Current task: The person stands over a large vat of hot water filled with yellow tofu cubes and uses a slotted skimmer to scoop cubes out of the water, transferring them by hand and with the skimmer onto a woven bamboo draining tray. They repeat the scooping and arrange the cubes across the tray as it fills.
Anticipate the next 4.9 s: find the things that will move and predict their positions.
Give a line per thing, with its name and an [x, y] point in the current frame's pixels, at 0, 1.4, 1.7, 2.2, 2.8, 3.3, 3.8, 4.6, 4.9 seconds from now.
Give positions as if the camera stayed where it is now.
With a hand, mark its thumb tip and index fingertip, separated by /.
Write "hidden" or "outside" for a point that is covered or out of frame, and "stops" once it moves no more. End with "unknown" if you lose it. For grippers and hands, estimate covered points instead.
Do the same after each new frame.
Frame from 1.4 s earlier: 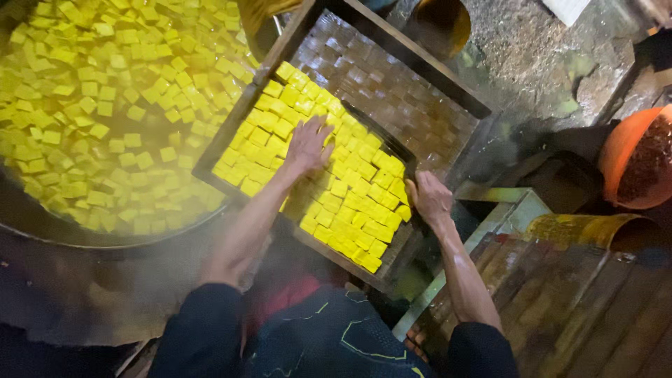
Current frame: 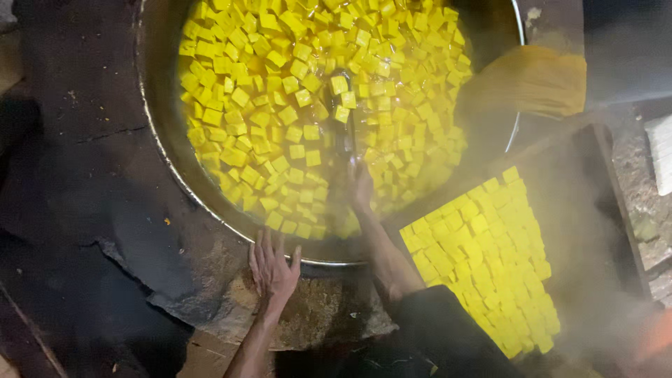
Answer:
dark slotted skimmer: [344, 116] [432, 160] [530, 282] [549, 306] [574, 329] outside outside [348, 177] [334, 173]
scoop of yellow tofu cubes: [343, 99] [433, 153] [532, 275] [528, 284] [536, 304] hidden hidden hidden hidden
left hand: [298, 249]/[277, 230] [256, 240]/[243, 226] [263, 222]/[254, 210] [502, 264]/[513, 253] [534, 303]/[551, 297] [530, 309]/[541, 303] [538, 322]/[544, 318] [293, 217]/[275, 204] [297, 233]/[278, 219]
right hand: [348, 158]/[352, 158] [440, 243]/[437, 237] [539, 345]/[537, 340] [554, 353]/[566, 359] outside outside outside [376, 239]/[374, 238] [340, 211]/[344, 222]

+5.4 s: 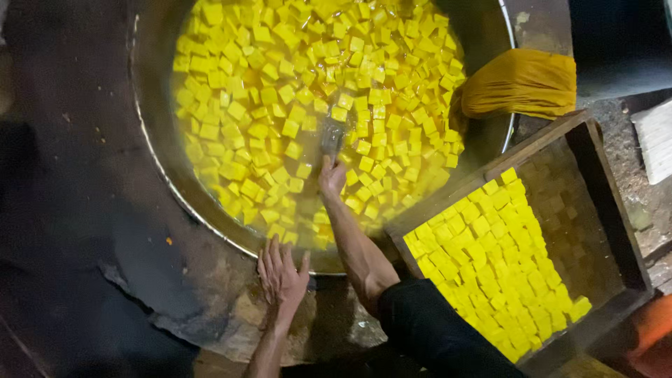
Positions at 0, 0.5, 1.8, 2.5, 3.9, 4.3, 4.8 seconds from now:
dark slotted skimmer: [335, 124] [336, 167] [331, 175] [418, 115] [546, 228] [536, 190] [318, 170]
scoop of yellow tofu cubes: hidden hidden [332, 166] [445, 121] [516, 175] stops
left hand: [305, 254]/[286, 241] [307, 254]/[289, 240] [302, 253]/[281, 240] [275, 242]/[252, 234] [519, 195]/[522, 173] [418, 211]/[420, 190] [290, 232]/[269, 216]
right hand: [324, 148]/[331, 157] [347, 208]/[355, 209] [334, 197]/[339, 202] [423, 191]/[427, 191] [533, 282]/[539, 283] [512, 253]/[511, 251] [329, 203]/[330, 215]

